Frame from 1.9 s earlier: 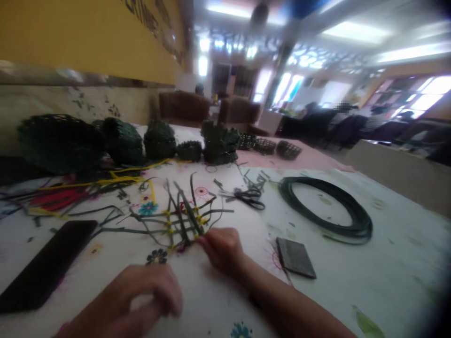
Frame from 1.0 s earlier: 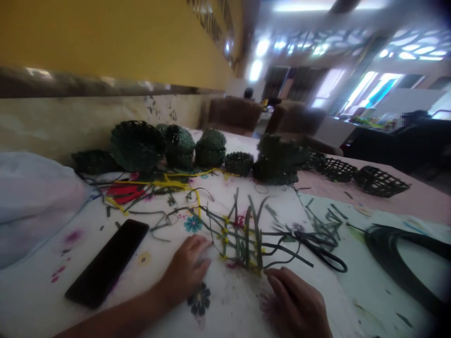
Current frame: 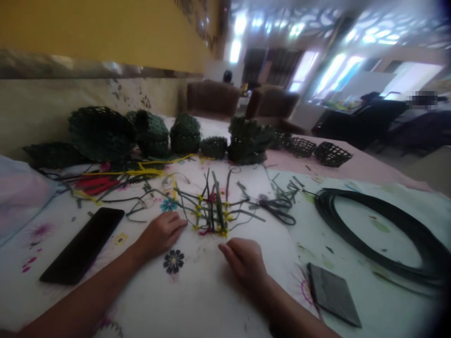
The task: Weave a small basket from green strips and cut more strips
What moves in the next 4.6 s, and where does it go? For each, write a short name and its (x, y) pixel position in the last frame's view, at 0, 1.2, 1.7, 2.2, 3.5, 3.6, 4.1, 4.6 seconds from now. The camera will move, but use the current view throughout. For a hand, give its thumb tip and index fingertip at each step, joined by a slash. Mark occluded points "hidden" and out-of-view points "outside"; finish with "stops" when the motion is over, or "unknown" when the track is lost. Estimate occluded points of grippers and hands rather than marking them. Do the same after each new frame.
coil of green strapping: (381, 235) (383, 230) (388, 234) outside (385, 235) (383, 234) (409, 261) (411, 260)
left hand: (182, 228)/(188, 225) (178, 223)/(181, 215) stops
right hand: (223, 244)/(234, 264) (444, 301)/(448, 292) outside unknown

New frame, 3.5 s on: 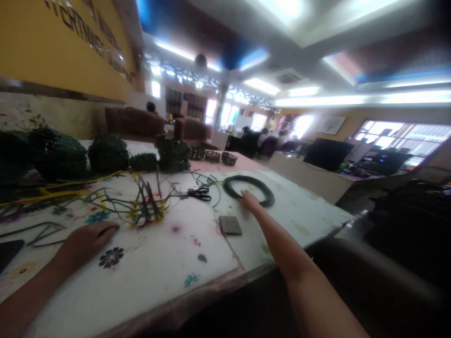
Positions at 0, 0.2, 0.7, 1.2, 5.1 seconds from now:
coil of green strapping: (248, 191) (249, 191) (256, 198) (257, 197) (261, 199)
left hand: (114, 229)/(117, 227) (114, 229)/(117, 227) (114, 230)/(117, 227) (113, 229)/(115, 227) (182, 202)/(174, 186)
right hand: (238, 198)/(239, 193) (248, 206)/(250, 202) (244, 205)/(244, 201) (223, 192)/(225, 189) (228, 237)/(219, 240)

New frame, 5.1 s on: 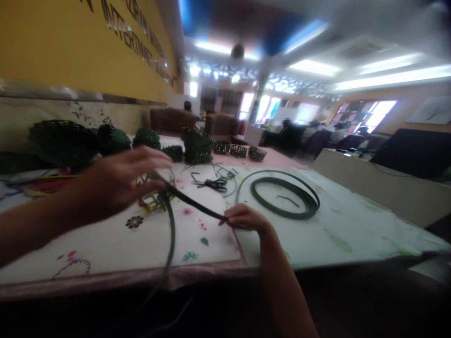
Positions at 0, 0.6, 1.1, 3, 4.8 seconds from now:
black-handled scissors: (213, 185) (213, 185) (211, 184) (252, 245) (240, 232)
left hand: (169, 173)/(169, 162) (175, 255)/(169, 261) (176, 251)/(168, 260) unknown
right hand: (227, 223)/(220, 226) (225, 195)/(221, 192) (214, 187)/(214, 183) (255, 252)/(261, 255) (240, 244)/(252, 249)

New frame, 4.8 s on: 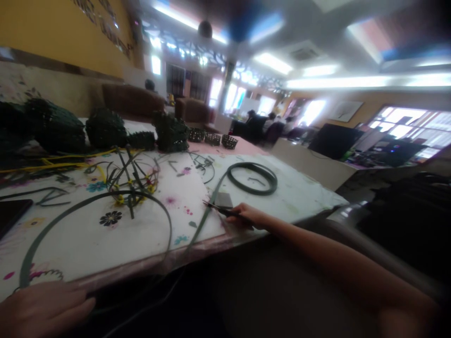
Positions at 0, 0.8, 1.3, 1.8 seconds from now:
black-handled scissors: (225, 211) (221, 214) (215, 230) (213, 225)
right hand: (227, 221)/(236, 224) (218, 222)/(225, 225) (210, 242)/(214, 237) (213, 237)/(218, 241)

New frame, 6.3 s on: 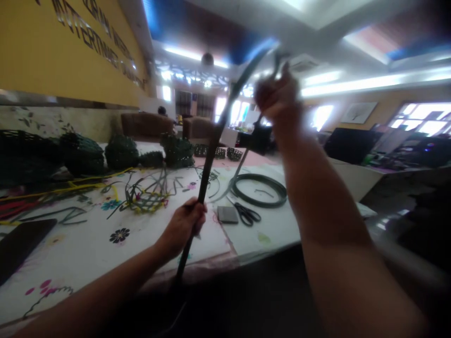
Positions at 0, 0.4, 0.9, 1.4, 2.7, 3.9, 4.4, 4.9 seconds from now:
black-handled scissors: (244, 213) (244, 213) (244, 213) (244, 213) (244, 213) (240, 209) (240, 228) (207, 264)
long green strip: (225, 117) (204, 183) (214, 174) (210, 199) (197, 178) (185, 184) (181, 182) (190, 187)
left hand: (205, 204)/(204, 213) (210, 152)/(209, 160) (222, 129)/(224, 129) (203, 200)/(208, 210) (202, 210)/(201, 210) (195, 204)/(191, 204) (191, 204)/(188, 202) (200, 210)/(197, 208)
right hand: (285, 66)/(279, 72) (196, 211)/(195, 221) (204, 209)/(198, 221) (208, 181)/(206, 187) (204, 194)/(206, 200) (241, 213)/(243, 210) (234, 233)/(237, 228) (202, 285)/(207, 268)

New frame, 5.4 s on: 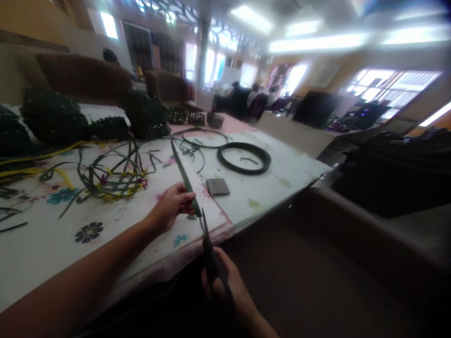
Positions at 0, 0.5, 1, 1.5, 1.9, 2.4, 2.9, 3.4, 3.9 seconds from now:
black-handled scissors: (209, 250) (209, 249) (210, 248) (210, 248) (210, 248) (206, 255) (207, 255) (206, 253) (207, 261)
left hand: (197, 195)/(192, 194) (202, 200)/(197, 197) (203, 199)/(200, 196) (203, 201)/(203, 197) (202, 198)/(201, 198) (194, 192)/(190, 195) (200, 195)/(194, 199) (198, 195)/(191, 199) (194, 190)/(187, 196)
right hand: (203, 282)/(202, 254) (206, 284)/(203, 251) (204, 280)/(203, 248) (201, 279)/(202, 246) (202, 268)/(202, 249) (201, 276)/(199, 259) (199, 273)/(201, 256) (200, 271)/(198, 254) (198, 277)/(198, 259)

